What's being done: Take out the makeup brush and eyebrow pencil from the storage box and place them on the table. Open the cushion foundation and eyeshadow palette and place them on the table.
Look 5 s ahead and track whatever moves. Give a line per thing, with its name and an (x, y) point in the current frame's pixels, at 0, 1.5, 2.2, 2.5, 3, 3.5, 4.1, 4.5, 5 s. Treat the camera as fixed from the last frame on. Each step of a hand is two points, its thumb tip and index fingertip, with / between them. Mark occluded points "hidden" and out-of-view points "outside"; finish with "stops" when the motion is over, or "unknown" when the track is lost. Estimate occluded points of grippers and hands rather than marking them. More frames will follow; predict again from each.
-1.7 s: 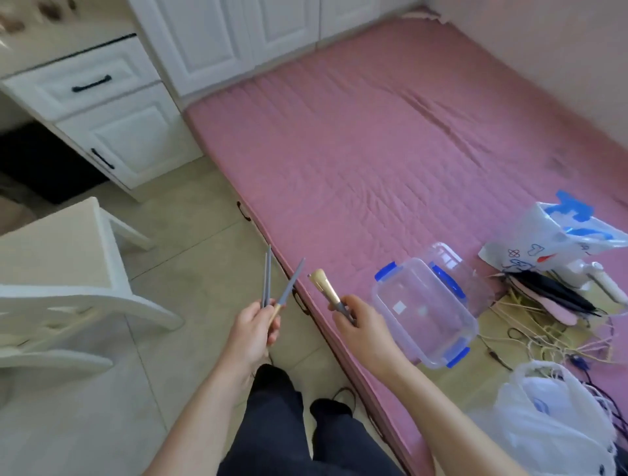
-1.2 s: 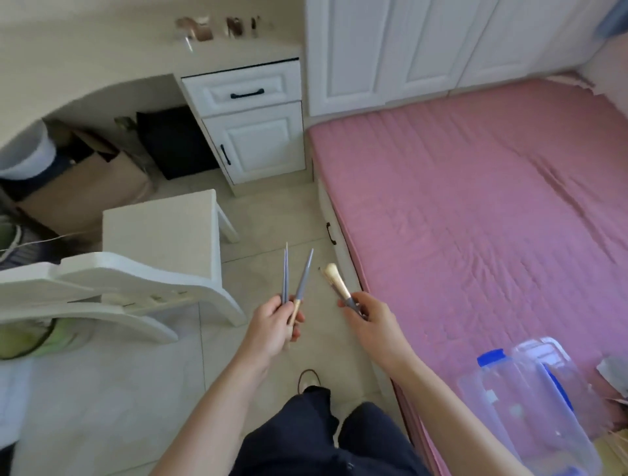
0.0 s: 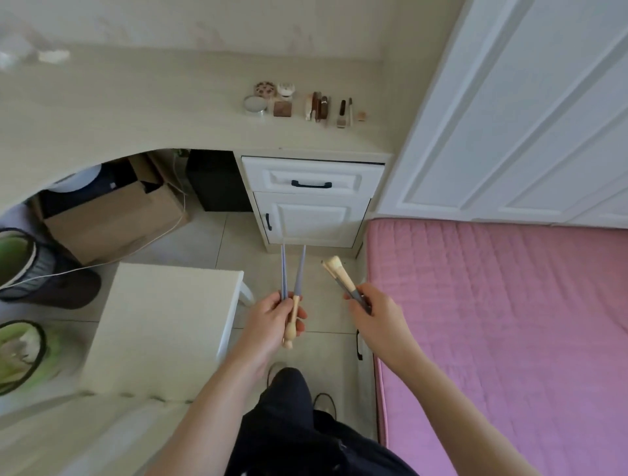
bunch of slim gray-handled makeup brushes and pencil: (291, 297) (352, 109) (371, 119) (373, 122) (375, 114) (374, 119) stops
bunch of gold-headed makeup brushes: (348, 284) (372, 113) (384, 128) (382, 126) (383, 120) (383, 108) (383, 117) stops
left hand: (288, 299)/(302, 302) (351, 102)/(355, 105) (370, 115)/(375, 115) (369, 123)/(375, 124) (370, 118)/(377, 116) (352, 104)/(356, 107) (298, 87)/(302, 84) (254, 88)/(260, 86) (237, 106)/(247, 88)
right hand: (354, 300)/(344, 301) (370, 106)/(365, 107) (379, 121)/(378, 125) (380, 123)/(381, 122) (383, 119)/(382, 120) (374, 105)/(379, 105) (323, 93)/(327, 86) (281, 97)/(288, 92) (248, 106)/(265, 94)

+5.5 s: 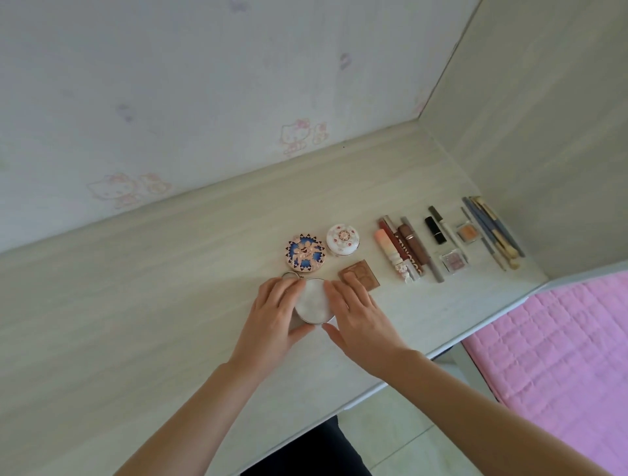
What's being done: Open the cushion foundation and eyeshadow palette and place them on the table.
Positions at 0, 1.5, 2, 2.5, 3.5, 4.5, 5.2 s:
round silver cushion compact: (314, 300) (195, 419) (134, 437) (117, 425) (105, 440) (113, 423) (124, 417)
left hand: (317, 323)/(303, 282) (205, 457)/(179, 393) (154, 469)/(121, 412) (131, 454)/(101, 396) (117, 465)/(89, 401) (119, 451)/(91, 403) (142, 437)/(94, 391)
right hand: (324, 326)/(332, 286) (190, 460)/(187, 385) (126, 473)/(113, 392) (109, 462)/(81, 399) outside/(72, 415) (119, 458)/(93, 407) (105, 417)/(85, 409)

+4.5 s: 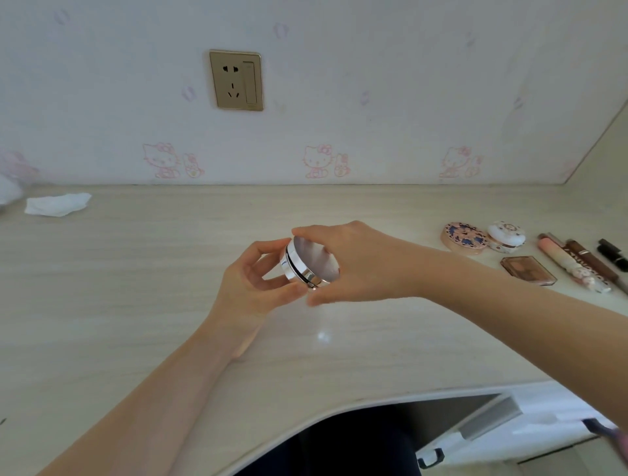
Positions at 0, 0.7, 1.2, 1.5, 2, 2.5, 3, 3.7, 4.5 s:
round silver cushion compact: (309, 263) (314, 268) (320, 273) (320, 271) (321, 271) (315, 269) (310, 269) stops
left hand: (305, 291)/(294, 246) (314, 302)/(294, 243) (327, 307)/(309, 236) (323, 310)/(309, 238) (325, 310)/(328, 244) (317, 304)/(315, 232) (314, 297)/(283, 218) (304, 293)/(308, 278) (305, 287)/(300, 262)
right hand: (307, 293)/(299, 245) (314, 246)/(298, 237) (314, 229)/(299, 233) (315, 224)/(299, 227) (319, 224)/(302, 227) (313, 230)/(300, 230) (312, 232)/(300, 230) (307, 225)/(295, 227) (315, 280)/(327, 234)

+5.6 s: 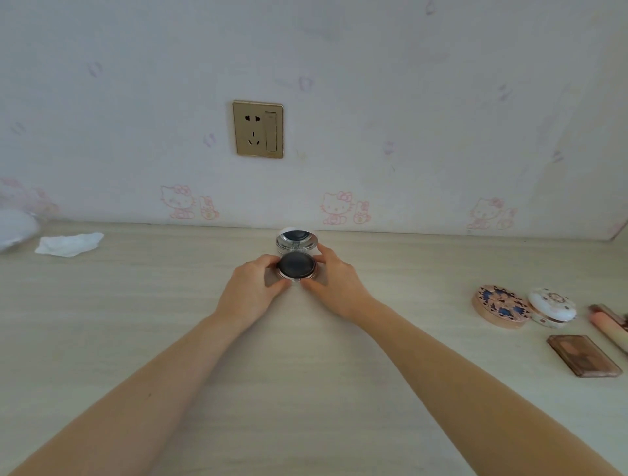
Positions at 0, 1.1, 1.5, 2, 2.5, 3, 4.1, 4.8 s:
rose-gold compact with blue pattern: (501, 305) (501, 305) (501, 305) (506, 304) (498, 296) (453, 280) (339, 334) (338, 330)
left hand: (290, 279)/(284, 262) (365, 321)/(370, 299) (470, 326)/(462, 294) (513, 327)/(489, 300) (497, 314)/(476, 278) (450, 280)/(422, 265) (330, 331)/(343, 307) (318, 322)/(338, 308)
right hand: (300, 276)/(313, 243) (422, 322)/(418, 287) (509, 338)/(500, 298) (505, 320)/(497, 285) (502, 310)/(491, 293) (460, 288)/(446, 278) (326, 374)/(318, 291) (356, 289)/(333, 289)

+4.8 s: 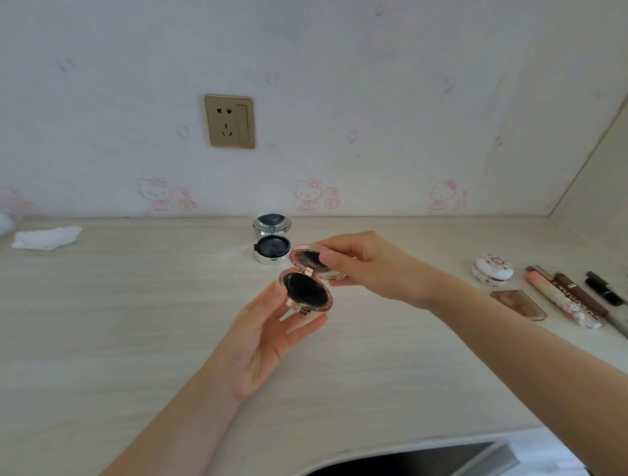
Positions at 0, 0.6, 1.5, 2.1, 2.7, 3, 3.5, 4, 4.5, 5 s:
rose-gold compact with blue pattern: (307, 288) (319, 297) (318, 308) (318, 308) (318, 308) (321, 298) (321, 262) (317, 251) (316, 249) (317, 245)
left hand: (289, 282)/(308, 273) (320, 328)/(314, 287) (316, 336)/(314, 311) (314, 336)/(313, 310) (317, 334)/(310, 304) (323, 319)/(318, 298) (324, 274)/(315, 268) (304, 270)/(300, 270) (301, 274)/(301, 271) (323, 277)/(321, 267)
right hand: (321, 253)/(303, 256) (324, 259)/(309, 261) (317, 259)/(302, 265) (317, 265)/(301, 262) (320, 330)/(340, 272) (320, 318)/(340, 263) (320, 276)/(338, 235) (317, 261)/(333, 225) (318, 259)/(333, 223) (363, 266)/(361, 232)

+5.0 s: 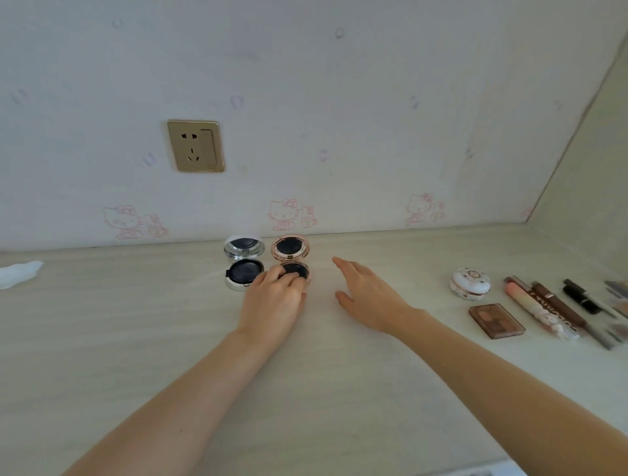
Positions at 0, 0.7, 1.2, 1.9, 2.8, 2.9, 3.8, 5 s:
small white ornate compact: (470, 283) (472, 283) (470, 280) (424, 272) (280, 316) (279, 321) (281, 334) (282, 325)
left hand: (298, 302)/(295, 292) (437, 298)/(431, 272) (472, 292)/(455, 273) (430, 288)/(411, 268) (268, 306)/(287, 302) (266, 311)/(286, 308) (280, 333)/(287, 306) (277, 330)/(288, 303)
right hand: (339, 288)/(336, 253) (477, 286)/(465, 265) (472, 287)/(469, 261) (426, 276)/(420, 254) (295, 334)/(285, 290) (289, 338)/(278, 292) (274, 339)/(279, 296) (272, 331)/(277, 313)

